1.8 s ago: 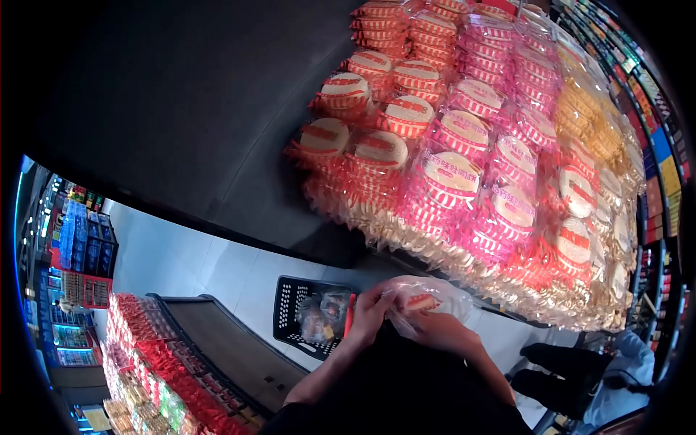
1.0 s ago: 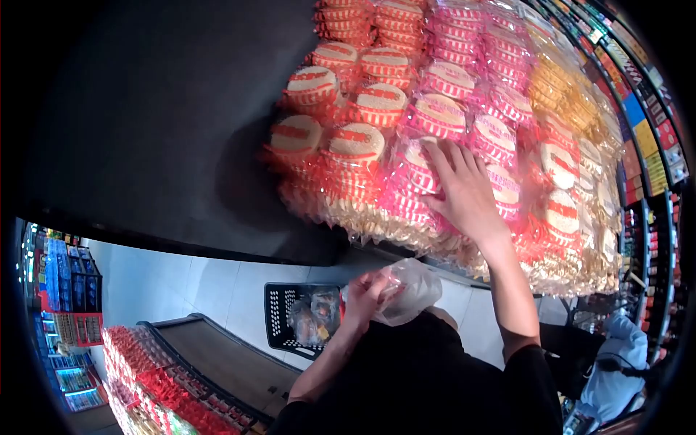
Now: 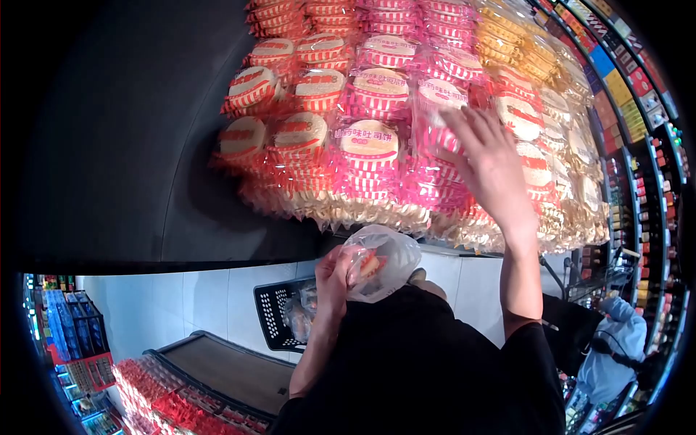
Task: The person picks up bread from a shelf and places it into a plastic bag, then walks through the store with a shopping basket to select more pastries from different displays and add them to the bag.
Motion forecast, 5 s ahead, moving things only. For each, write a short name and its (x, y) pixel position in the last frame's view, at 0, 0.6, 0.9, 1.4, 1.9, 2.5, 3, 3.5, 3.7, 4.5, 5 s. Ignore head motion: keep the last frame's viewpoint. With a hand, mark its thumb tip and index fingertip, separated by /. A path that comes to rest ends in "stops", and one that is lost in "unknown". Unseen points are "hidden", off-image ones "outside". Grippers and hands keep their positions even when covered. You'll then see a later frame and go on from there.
clear plastic bag: (378, 263) (386, 261) (380, 259) (370, 256) (364, 256) (362, 268) (387, 278) (416, 279) (428, 285) (499, 336) (534, 323)
round bread in red-striped wrapper: (370, 265) (380, 263) (373, 261) (364, 264) (355, 270) hidden hidden hidden hidden hidden hidden
round breads in pink-striped wrappers: (445, 128) (449, 142) (443, 148) (499, 182) (393, 269) (348, 260) (358, 279) (413, 282) (422, 288) (480, 326) (517, 316)
left hand: (348, 248)/(361, 251) (351, 245)/(365, 247) (349, 243)/(362, 242) (334, 238)/(350, 232) (323, 233)/(338, 232) (425, 284)/(427, 269) (402, 268)/(404, 262) (382, 256)/(388, 263) (402, 267)/(394, 263) (489, 302)/(489, 313) (519, 298)/(519, 309)
right hand: (459, 153)/(451, 112) (468, 170)/(453, 120) (463, 167)/(457, 121) (506, 222)/(530, 178) (416, 281)/(402, 247) (354, 270)/(347, 249) (348, 293)/(344, 289) (431, 301)/(432, 285) (451, 307)/(455, 295) (612, 233)/(612, 224) (597, 197)/(585, 196)

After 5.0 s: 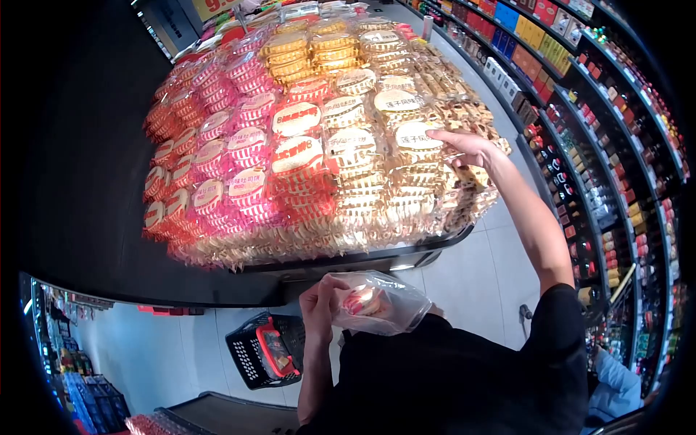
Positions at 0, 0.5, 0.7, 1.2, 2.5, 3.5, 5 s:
clear plastic bag: (376, 303) (380, 289) (371, 288) (353, 285) (334, 308) (334, 320) (556, 322)
black shopping basket with red handle: (266, 350) (266, 350) (266, 350) (266, 350) (266, 350) (266, 350) (347, 345)
round breads in pink-striped wrappers: (367, 301) (364, 289) (355, 289) (338, 296) hidden hidden hidden
round pastry in gold-and-white wrapper: (418, 139) (430, 140) (446, 137) (377, 288) (318, 318) (338, 326) hidden
left hand: (325, 278)/(345, 291) (325, 265)/(348, 273) (318, 264)/(340, 272) (311, 259)/(336, 264) (356, 284)/(361, 284) (300, 324)/(300, 317) (384, 347)/(375, 354)
right hand: (428, 133)/(430, 143) (446, 136)/(440, 139) (469, 138)/(464, 136) (398, 306)/(388, 269) (335, 311)/(339, 296) (349, 320)/(342, 320) (569, 316)/(569, 310)

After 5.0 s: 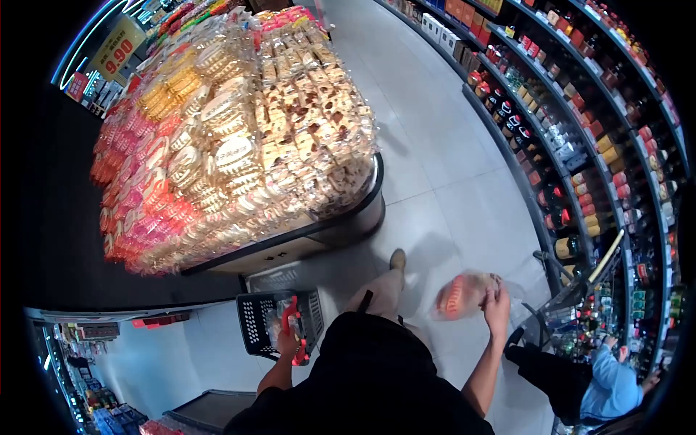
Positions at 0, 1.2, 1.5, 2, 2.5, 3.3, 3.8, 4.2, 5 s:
clear plastic bag: (470, 296) (508, 106) (488, 73) (436, 53) (400, 46) (392, 52) (395, 52) (402, 67) (407, 79)
black shopping basket with red handle: (280, 324) (382, 276) (399, 261) (416, 231) (431, 209) (438, 207) stops
small wrapped fruit cakes: hidden hidden hidden (335, 109) (335, 109) (335, 109) (335, 109) (335, 109) (319, 112)
left hand: (292, 325)/(289, 332) (411, 245)/(407, 254) (434, 216)/(432, 224) (457, 178)/(456, 185) (463, 148)/(464, 156) (402, 75)/(396, 76) (401, 59)/(401, 61) (403, 77)/(404, 74) (408, 93)/(410, 88)
right hand: (489, 288)/(490, 279) (513, 84)/(506, 86) (485, 51)/(479, 57) (441, 51)/(440, 52) (417, 44)/(415, 49) (406, 40)/(408, 43) (406, 47)/(401, 49) (388, 53)/(371, 51) (339, 101)/(323, 103)

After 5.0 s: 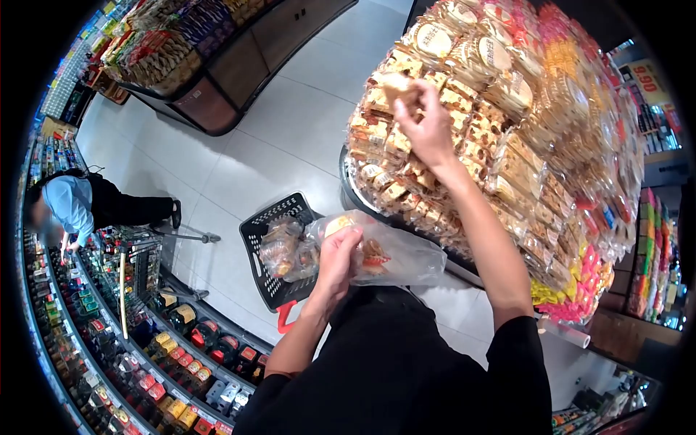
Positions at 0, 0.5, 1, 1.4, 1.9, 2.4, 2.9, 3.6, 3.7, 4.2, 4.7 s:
clear plastic bag: (381, 251) (385, 250) (383, 248) (380, 246) (453, 277) (464, 303) (475, 320) (477, 318) (478, 316) (491, 312) (498, 308)
small wrapped fruit cakes: (398, 87) (409, 132) (416, 132) (427, 260) (426, 279) (449, 307) (481, 330) (474, 317) (475, 315) (487, 311) (493, 308)
left hand: (360, 229)/(364, 240) (360, 222)/(358, 241) (356, 222)/(357, 238) (370, 222)/(384, 223) (444, 258)/(450, 252) (462, 286)/(468, 280) (483, 307)/(486, 302) (478, 292)/(478, 302) (476, 291)/(477, 299) (480, 286)/(482, 286) (488, 283)/(490, 282)
right hand: (394, 107)/(405, 94) (422, 143)/(400, 121) (411, 136)/(398, 112) (420, 274)/(428, 240) (424, 299)/(427, 270) (447, 315)/(462, 287) (476, 336)/(480, 325) (529, 301)/(541, 286) (539, 283)/(552, 269) (540, 265)/(548, 251) (548, 266)/(561, 251)

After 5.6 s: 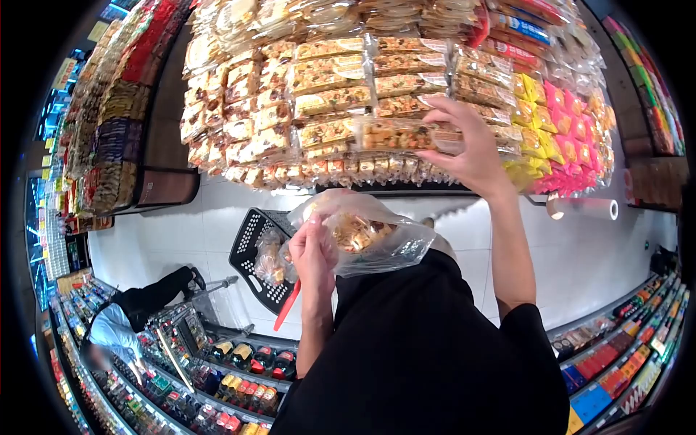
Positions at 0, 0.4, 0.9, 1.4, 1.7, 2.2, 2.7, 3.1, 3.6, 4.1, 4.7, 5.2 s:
clear plastic bag: (368, 234) (363, 232) (361, 233) (356, 235) (353, 233) (348, 234) (360, 222) (368, 230) (394, 224) (406, 223) (441, 228) (471, 246)
long clear-wrapped nut pastry bars: (408, 136) (448, 99) (375, 121) (335, 130) (333, 131) (379, 154) (368, 231) (357, 233) (385, 230) (407, 231) (426, 231) (460, 243)
left hand: (313, 217)/(331, 210) (317, 215)/(336, 208) (315, 216)/(335, 209) (312, 216)/(333, 210) (310, 216)/(330, 209) (302, 213)/(322, 205) (339, 207)/(349, 197) (336, 207)/(349, 199) (339, 206)/(354, 201) (378, 200)/(390, 200) (385, 208)/(397, 208) (423, 223)/(435, 218)
right hand: (421, 152)/(430, 102) (458, 121)/(467, 92) (395, 135)/(395, 100) (346, 143)/(344, 112) (343, 145)/(333, 116) (384, 205)/(380, 165) (378, 249)/(383, 227) (373, 233)/(355, 213) (409, 259)/(402, 212) (441, 264)/(441, 246) (488, 249)/(488, 242) (566, 38)/(575, 13)

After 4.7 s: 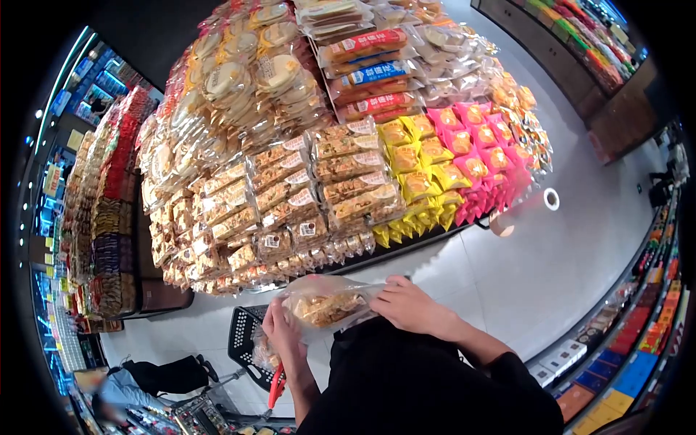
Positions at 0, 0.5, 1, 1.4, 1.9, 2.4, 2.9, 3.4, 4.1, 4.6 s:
clear plastic bag: (326, 306) (351, 315) (355, 315) (353, 305) (349, 298) (332, 303) (343, 311) (333, 318) (343, 345) (360, 365)
long clear-wrapped nut pastry bars: (328, 308) (352, 315) (358, 313) (352, 302) (354, 308) (334, 312) (327, 321) (334, 326) hidden hidden
twisted pastry in red-labelled wrapper: (363, 46) (363, 46) (356, 48) (397, 92) (373, 294) (349, 299) (341, 308) (337, 315) (346, 348) (359, 367)
left hand: (275, 302)/(287, 298) (296, 309)/(309, 301) (305, 304)/(320, 296) (309, 287)/(323, 279) (338, 275)/(350, 273) (307, 287)/(321, 284) (293, 306)/(305, 301) (281, 320)/(287, 315) (304, 349)/(313, 349) (279, 375)/(260, 372)
right hand: (384, 310)/(380, 305) (391, 62)/(383, 28) (388, 54)/(375, 28) (414, 120)/(414, 88) (390, 312)/(390, 283) (373, 312)/(368, 278) (404, 312)/(391, 297) (398, 317)/(399, 318) (387, 342)/(380, 336) (398, 361)/(396, 365)

